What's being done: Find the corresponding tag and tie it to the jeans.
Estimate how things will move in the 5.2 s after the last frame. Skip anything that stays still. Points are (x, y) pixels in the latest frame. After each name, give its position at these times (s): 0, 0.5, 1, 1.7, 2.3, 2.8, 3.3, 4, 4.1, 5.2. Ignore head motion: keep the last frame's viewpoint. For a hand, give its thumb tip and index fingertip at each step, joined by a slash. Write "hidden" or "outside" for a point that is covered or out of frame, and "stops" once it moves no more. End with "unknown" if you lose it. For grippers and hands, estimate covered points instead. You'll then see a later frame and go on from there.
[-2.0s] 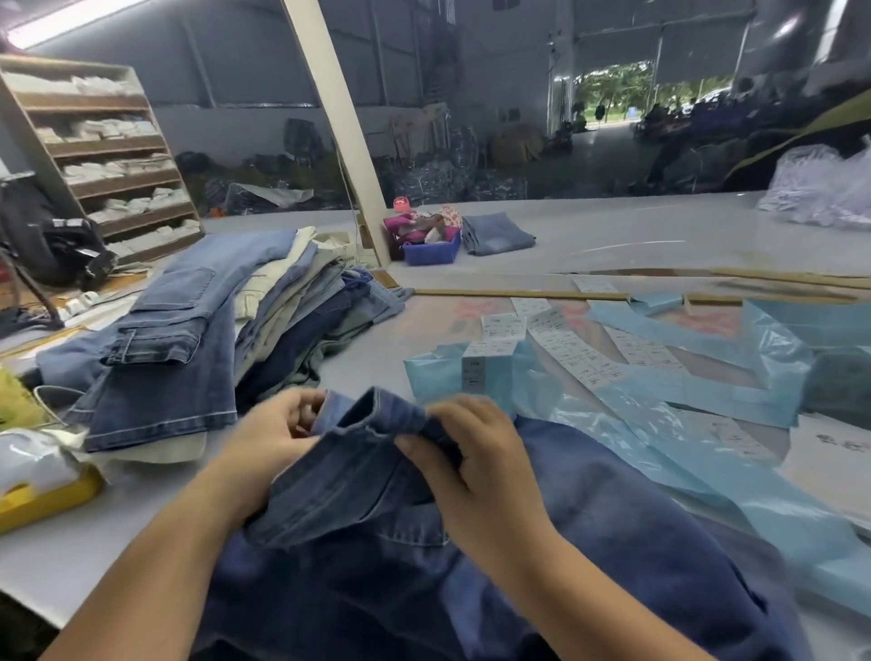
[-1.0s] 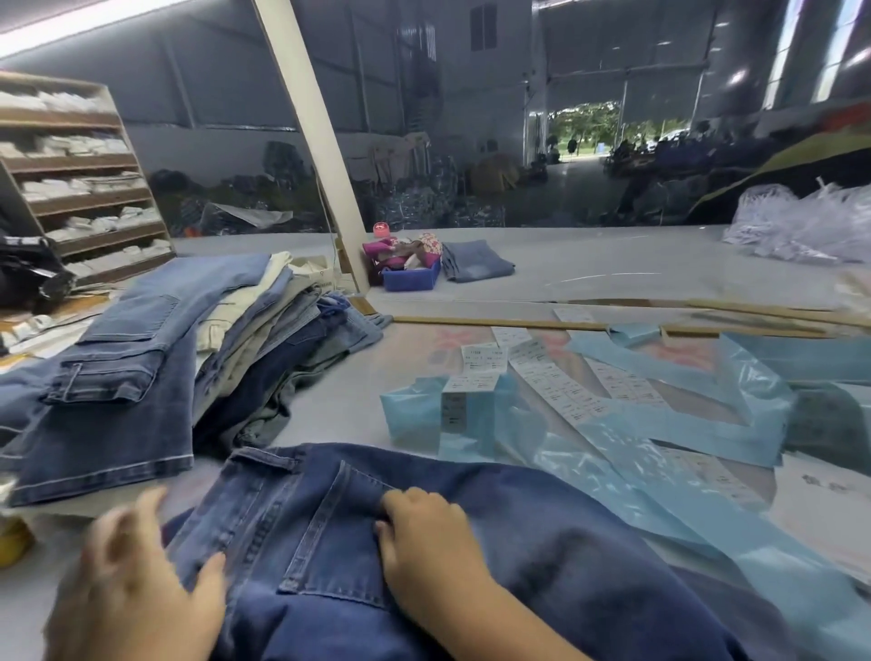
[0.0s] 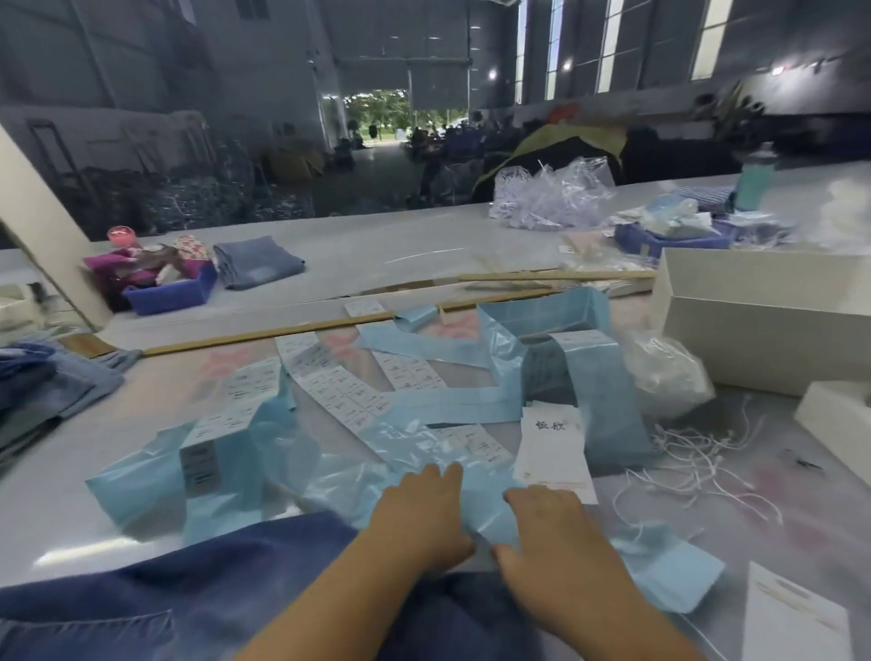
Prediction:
small white size sticker: hidden (442, 442) (442, 442) (442, 442) (442, 442) (445, 440) (448, 438) (444, 440) (443, 443) (568, 450)
long blue sticker backing strip: (442, 470) (420, 471) (403, 468) (399, 468) (379, 456) (374, 465) stops
left hand: (470, 534)/(459, 467) (395, 474)/(413, 438) (360, 467)/(391, 433) (361, 440)/(410, 415) (414, 489)/(431, 487) (446, 431)/(438, 432) (451, 434)/(453, 439) (442, 441)/(443, 446) (438, 436)/(441, 442) (556, 427)/(553, 432)
right hand: (490, 529)/(496, 489) (457, 482)/(453, 450) (456, 481)/(449, 451) (428, 525)/(431, 461) (422, 513)/(428, 477) (423, 524)/(418, 501) (439, 513)/(442, 475) (437, 518)/(445, 484) (440, 516)/(446, 491) (624, 548)/(618, 522)

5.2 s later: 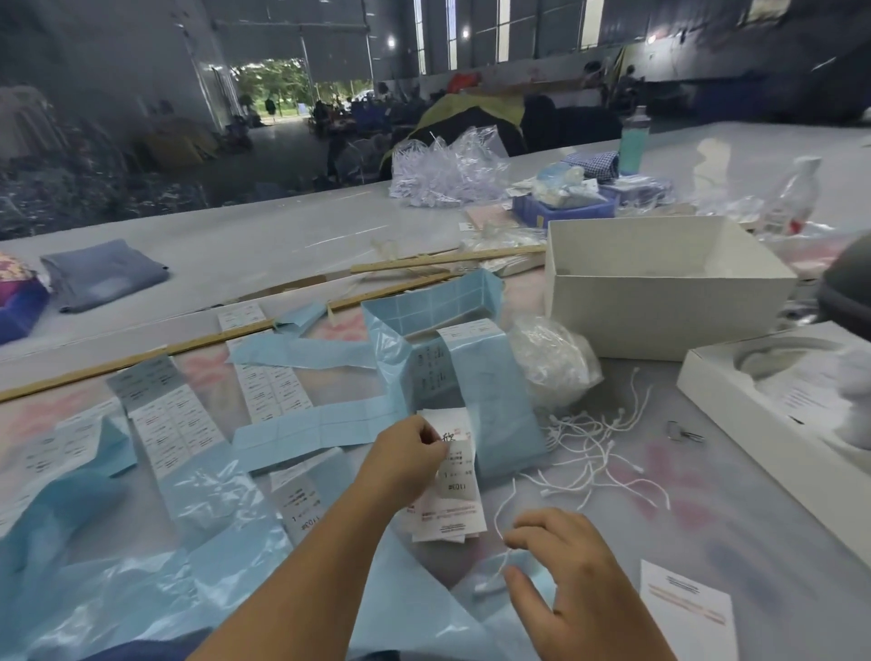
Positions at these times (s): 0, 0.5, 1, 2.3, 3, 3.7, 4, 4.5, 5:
white paper hang tag: (449, 480) (450, 480) (449, 449) (444, 443) (451, 448) outside outside (426, 560) (531, 528)
white paper hang tag: hidden hidden hidden hidden hidden outside outside (378, 584) (446, 486)
small white size sticker: (453, 470) (458, 466) hidden hidden hidden outside outside (427, 563) (538, 520)
white tag string: (501, 521) (501, 521) (496, 501) (464, 504) hidden hidden hidden hidden hidden
left hand: (443, 440)/(441, 447) (449, 453)/(432, 428) (483, 493)/(445, 460) (425, 494)/(433, 489) (455, 515)/(472, 500) outside outside (357, 528)/(363, 526) (422, 459)/(405, 438)
right hand: (509, 590)/(502, 558) (535, 507)/(521, 499) (519, 483)/(516, 491) (452, 500)/(455, 506) (445, 428)/(460, 505) outside outside (420, 528)/(422, 577) (534, 502)/(521, 528)

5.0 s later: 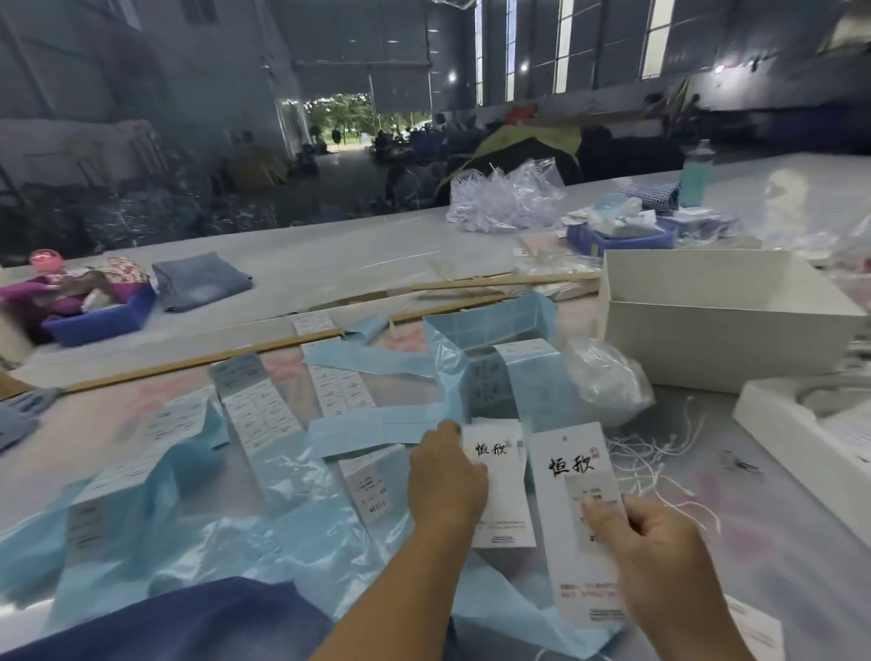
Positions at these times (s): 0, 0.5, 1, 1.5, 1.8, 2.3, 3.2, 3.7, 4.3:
white paper hang tag: (582, 525) (381, 653) outside outside outside outside outside outside outside
small white size sticker: (591, 511) (378, 629) hidden hidden hidden hidden hidden outside outside
white tag string: hidden (444, 577) outside outside outside outside outside outside outside
left hand: (478, 460)/(463, 440) (326, 527)/(332, 542) outside outside outside outside outside outside outside
right hand: (586, 502)/(573, 523) (431, 564)/(450, 603) outside outside outside outside outside outside outside

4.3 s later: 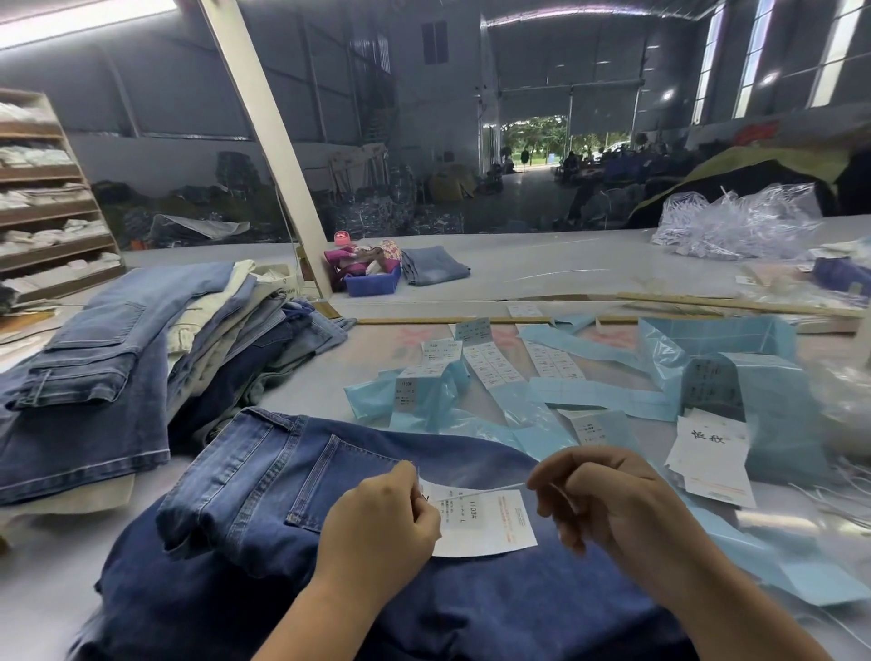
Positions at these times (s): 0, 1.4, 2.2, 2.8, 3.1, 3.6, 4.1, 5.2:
dark blue jeans: (456, 572) (456, 572) (319, 547) (347, 491) (358, 493) (365, 493) (315, 502) (315, 502)
white paper hang tag: (470, 521) (466, 553) (346, 523) (310, 507) (293, 500) (325, 516) (246, 472) (268, 517)
small white size sticker: (460, 515) hidden hidden hidden hidden hidden (252, 469) (283, 492)
white tag string: (483, 491) (403, 477) (287, 437) (271, 424) (260, 420) (275, 433) (303, 403) (283, 413)
left hand: (419, 491)/(407, 501) (368, 446)/(377, 461) (252, 417)/(270, 405) (266, 405)/(273, 417) (268, 428)/(284, 422) (270, 437)/(274, 442) (259, 380)/(267, 378) (273, 408)/(281, 403)
right hand: (570, 494)/(531, 500) (460, 524)/(448, 508) (290, 441)/(288, 461) (278, 427)/(291, 446) (282, 426)/(292, 447) (274, 434)/(271, 450) (318, 406)/(313, 403) (283, 412)/(276, 421)

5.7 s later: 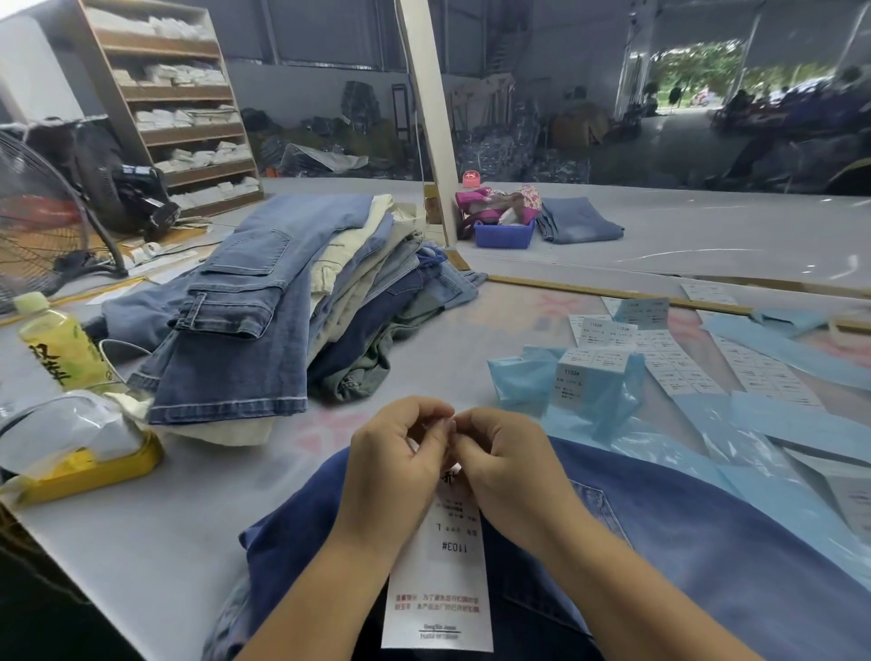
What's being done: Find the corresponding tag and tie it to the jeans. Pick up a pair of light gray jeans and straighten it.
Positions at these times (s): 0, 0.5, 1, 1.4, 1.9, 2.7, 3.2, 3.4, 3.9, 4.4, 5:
white paper hang tag: (442, 562) (445, 571) (441, 576) (438, 580) (437, 580) (437, 579) (442, 580) (445, 581) (427, 557) (453, 453) hidden
small white size sticker: (457, 527) (456, 533) (454, 540) (454, 541) (453, 537) (454, 542) (463, 543) (464, 546) (436, 528) (465, 494) hidden
white tag string: (450, 429) (455, 448) (457, 445) (455, 441) (450, 440) (455, 452) (464, 456) (466, 460) (471, 453) (473, 433) hidden
left hand: (443, 422)/(455, 414) (451, 433)/(463, 426) (453, 438)/(466, 432) (452, 442)/(454, 437) (448, 445)/(446, 442) (453, 449)/(448, 430) (457, 467)/(458, 450) (461, 469)/(460, 455) (480, 463)/(477, 434) (390, 349)/(380, 346) unknown
right hand: (454, 434)/(439, 453) (459, 434)/(449, 444) (458, 430)/(455, 437) (459, 437)/(458, 437) (458, 437)/(455, 439) (452, 444)/(463, 454) (466, 460)/(485, 463) (470, 464)/(487, 467) (475, 459)/(496, 467) (492, 424)/(498, 445) unknown

